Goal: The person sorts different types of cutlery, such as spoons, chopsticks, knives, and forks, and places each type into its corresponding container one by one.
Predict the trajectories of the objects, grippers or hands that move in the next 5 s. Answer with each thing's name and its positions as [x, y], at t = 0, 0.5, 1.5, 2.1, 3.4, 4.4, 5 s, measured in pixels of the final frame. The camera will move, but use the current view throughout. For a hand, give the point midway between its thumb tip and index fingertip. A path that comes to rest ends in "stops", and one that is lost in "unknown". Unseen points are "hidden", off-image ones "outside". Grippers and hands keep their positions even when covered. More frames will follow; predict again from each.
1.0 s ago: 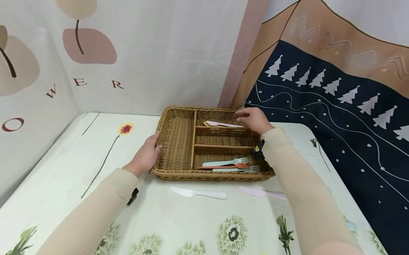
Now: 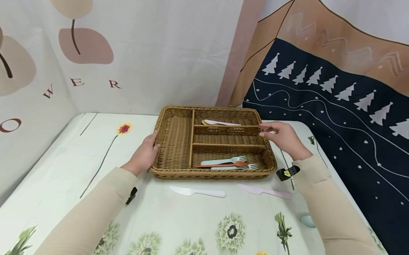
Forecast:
light blue plastic spoon: [310, 222] [310, 222] [310, 222] [310, 222] [310, 222] [326, 224] [323, 219]
right hand: [255, 130] [262, 143] [291, 167] [305, 185] [322, 213] [322, 220] [320, 219]

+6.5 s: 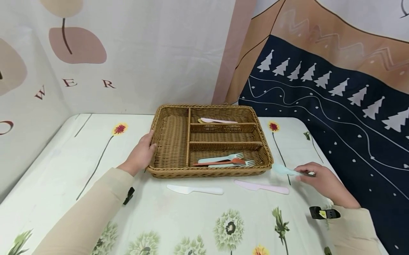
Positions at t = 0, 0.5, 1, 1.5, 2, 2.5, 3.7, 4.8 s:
light blue plastic spoon: [292, 172] [282, 161] [267, 147] [251, 133] [239, 126] [229, 120] [219, 116] [215, 118]
right hand: [290, 175] [281, 165] [267, 150] [251, 136] [240, 129] [231, 122] [220, 117] [216, 118]

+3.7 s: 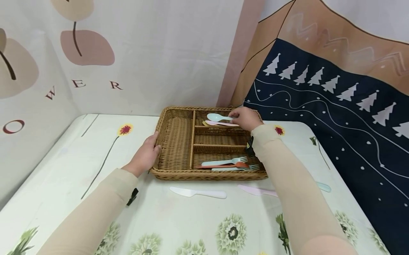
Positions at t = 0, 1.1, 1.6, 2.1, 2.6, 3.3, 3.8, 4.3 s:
right hand: [224, 120] [221, 121] [220, 122] [221, 120] [224, 111] [223, 111] [219, 119] [217, 131]

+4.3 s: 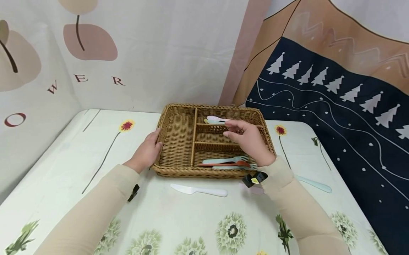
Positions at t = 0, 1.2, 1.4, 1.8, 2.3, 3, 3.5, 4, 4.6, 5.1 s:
right hand: [219, 129] [200, 167] [197, 173] [194, 180] [194, 185] [192, 191] [192, 191] [191, 191] [193, 191] [192, 195]

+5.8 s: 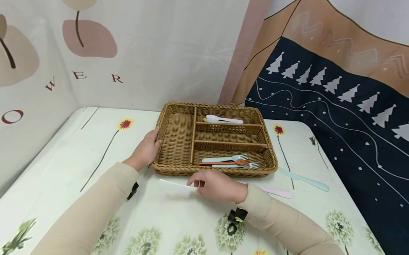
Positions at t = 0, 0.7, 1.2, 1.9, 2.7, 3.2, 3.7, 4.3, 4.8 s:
white plastic knife: [189, 187] [182, 168] [178, 155] [173, 135] [169, 130] [169, 132] [168, 136] [169, 138] [169, 146]
right hand: [186, 189] [178, 172] [172, 158] [166, 136] [162, 128] [162, 130] [162, 134] stops

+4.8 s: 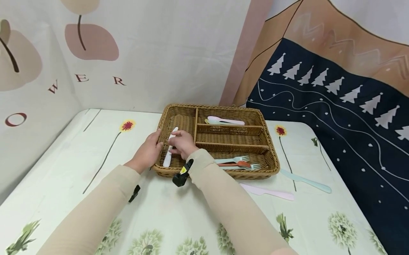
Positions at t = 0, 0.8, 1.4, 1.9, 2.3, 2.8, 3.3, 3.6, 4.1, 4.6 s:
right hand: [163, 137] [170, 131] [191, 140] [207, 147] [217, 148] [238, 149] [254, 162] [259, 172] [263, 182] [261, 186]

